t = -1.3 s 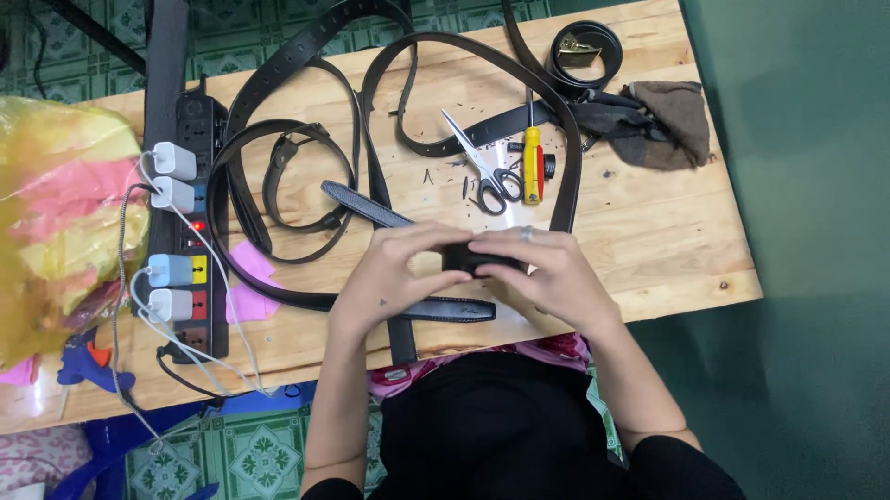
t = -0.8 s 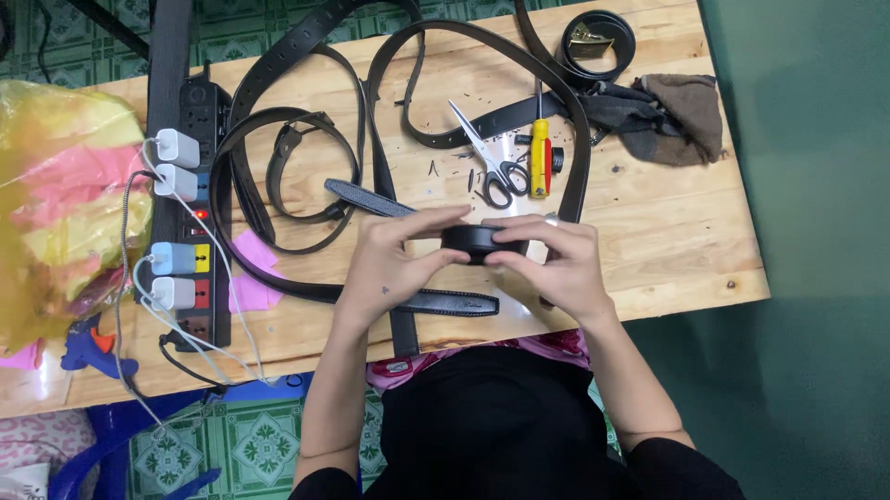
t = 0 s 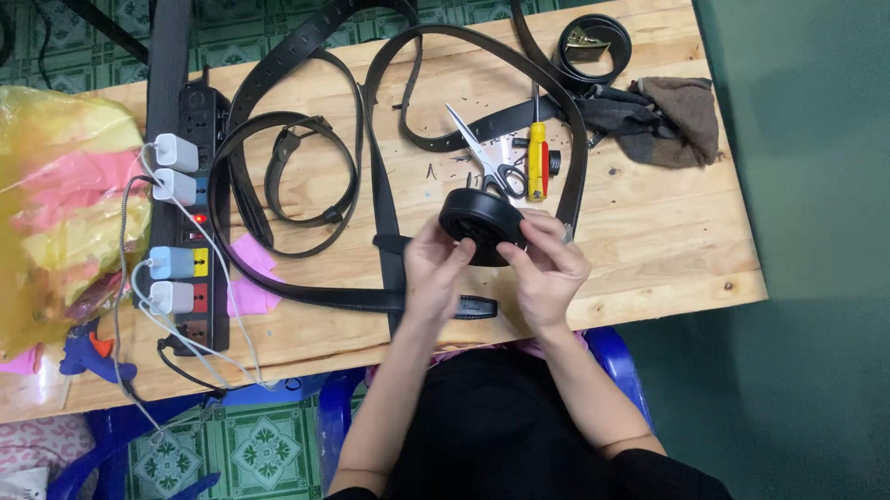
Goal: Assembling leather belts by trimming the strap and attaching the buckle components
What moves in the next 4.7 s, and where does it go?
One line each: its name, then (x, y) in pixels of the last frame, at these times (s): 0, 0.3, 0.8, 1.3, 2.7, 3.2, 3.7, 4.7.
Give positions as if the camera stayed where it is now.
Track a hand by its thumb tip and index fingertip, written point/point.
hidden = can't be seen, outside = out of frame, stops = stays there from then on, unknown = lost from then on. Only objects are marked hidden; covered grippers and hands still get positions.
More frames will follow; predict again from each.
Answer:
tightly coiled black leather belt: (481, 225) (482, 261) (486, 261) (490, 247) (488, 252) (463, 237) (516, 236) (553, 173)
left hand: (470, 239)/(457, 212) (462, 284)/(453, 244) (478, 280)/(489, 241) (484, 264)/(468, 214) (473, 217)/(476, 237) (413, 198)/(448, 211) (487, 233)/(500, 213) (526, 189)/(519, 167)
right hand: (496, 248)/(525, 226) (495, 281)/(506, 261) (496, 274)/(499, 263) (513, 256)/(529, 236) (469, 266)/(486, 252) (478, 267)/(492, 244) (542, 225)/(533, 210) (526, 193)/(597, 148)

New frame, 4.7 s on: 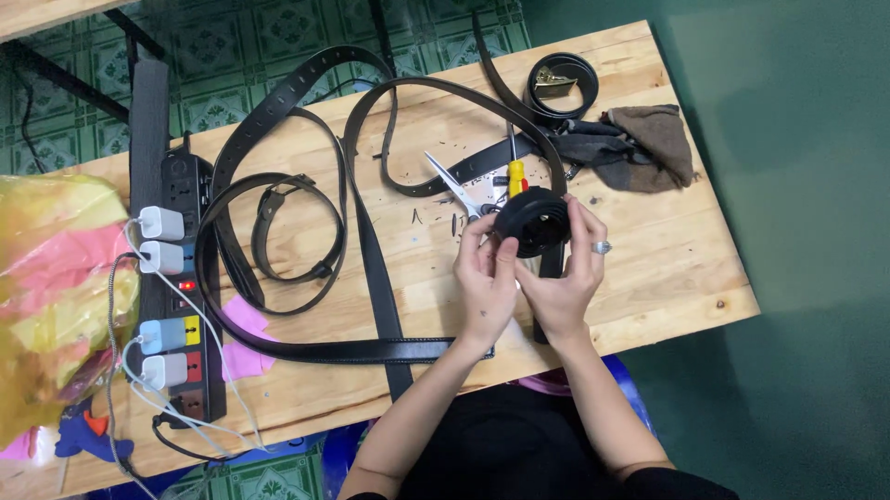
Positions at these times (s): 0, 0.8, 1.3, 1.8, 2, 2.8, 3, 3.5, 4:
tightly coiled black leather belt: (533, 222) (640, 75) (641, 66) (478, 46) (446, 63) (537, 69) (490, 43) (466, 88) (474, 101)
black belt with punched holes and silver buckle: (414, 190) (414, 190) (414, 190) (414, 190) (414, 190) (412, 240) stops
left hand: (508, 238)/(499, 216) (446, 225)/(442, 200) (423, 228)/(419, 209) (402, 221)/(404, 211) (390, 220)/(389, 209) (407, 216)/(383, 253) (395, 221)/(375, 235) (388, 218)/(373, 201) (389, 221)/(378, 205)
right hand: (507, 243)/(572, 199) (622, 101)/(668, 54) (618, 96)/(667, 50) (469, 72)/(498, 20) (436, 84)/(456, 40) (523, 98)/(554, 42) (479, 73)/(507, 20) (450, 105)/(487, 77) (462, 126)/(495, 73)

